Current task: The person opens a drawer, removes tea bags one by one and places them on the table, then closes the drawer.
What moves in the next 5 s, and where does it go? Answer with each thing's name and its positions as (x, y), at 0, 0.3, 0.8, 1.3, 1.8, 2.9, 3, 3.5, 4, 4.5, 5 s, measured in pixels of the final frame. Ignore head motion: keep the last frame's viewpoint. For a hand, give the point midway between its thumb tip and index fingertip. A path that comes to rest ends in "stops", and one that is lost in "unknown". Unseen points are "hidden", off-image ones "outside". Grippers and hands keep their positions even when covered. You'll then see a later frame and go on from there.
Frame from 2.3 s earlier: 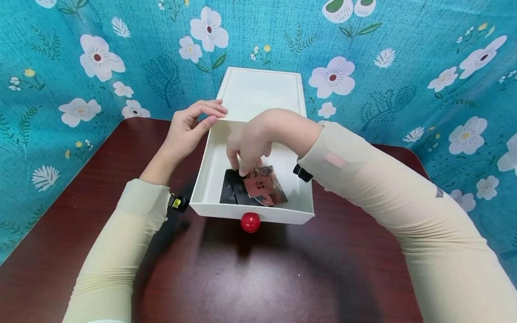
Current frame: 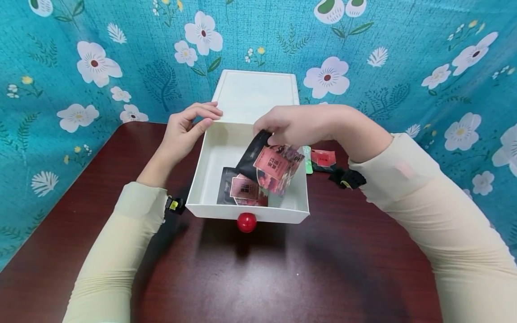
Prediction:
black and salmon-red tea bag: (271, 163) (288, 137) (323, 124) (348, 120) (353, 134) (350, 160) (349, 161) (348, 162) (345, 165) stops
right hand: (270, 146) (290, 120) (332, 109) (363, 108) (368, 124) (367, 153) (366, 154) (364, 155) (368, 149) (356, 120) (317, 92)

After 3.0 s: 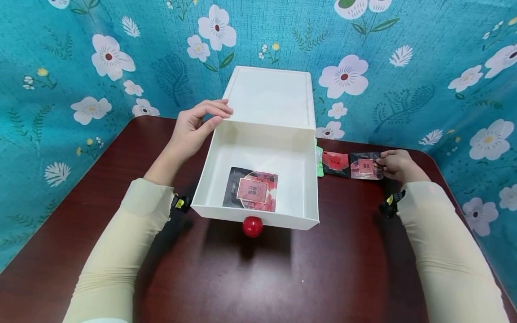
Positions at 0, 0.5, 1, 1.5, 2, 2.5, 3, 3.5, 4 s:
right hand: (382, 159) (380, 160) (385, 153) (374, 122) (334, 92) (278, 83) (243, 140) (243, 167) (248, 179)

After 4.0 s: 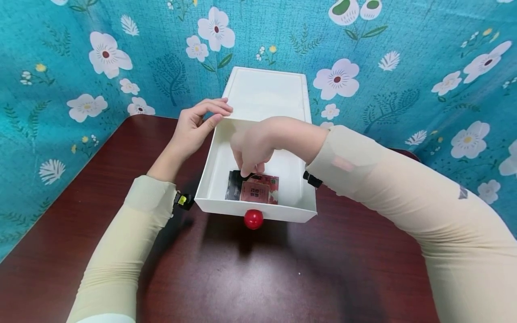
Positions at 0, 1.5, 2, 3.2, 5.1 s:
black and pink tea bag: (253, 189) (254, 184) (277, 157) (351, 130) hidden
right hand: (248, 175) (249, 170) (276, 136) (359, 117) unknown

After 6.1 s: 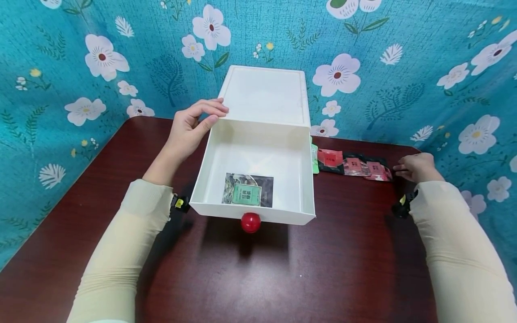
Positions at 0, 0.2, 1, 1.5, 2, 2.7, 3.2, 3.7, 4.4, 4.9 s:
black and green tea bag: (248, 191) (248, 191) (248, 191) (248, 191) (248, 191) (248, 191) (248, 191) (248, 189) (252, 192) (266, 163)
right hand: (406, 161) (409, 154) (363, 89) (308, 73) (249, 115) (235, 157) (239, 173) (237, 177) (249, 188) (268, 151)

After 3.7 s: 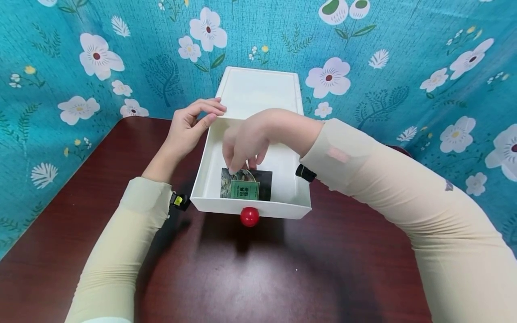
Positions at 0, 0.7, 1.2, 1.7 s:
black and green tea bag: (246, 186) (250, 187) (263, 160) (296, 132)
right hand: (236, 173) (248, 183) (265, 149) (304, 115)

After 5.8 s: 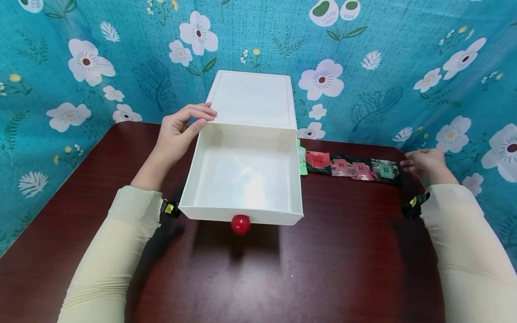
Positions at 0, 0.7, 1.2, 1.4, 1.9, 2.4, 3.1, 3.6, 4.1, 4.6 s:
white drawer with red knob: (244, 176) (244, 176) (244, 176) (244, 176) (244, 176) (246, 176) (244, 155) (248, 143) (248, 140) (249, 139)

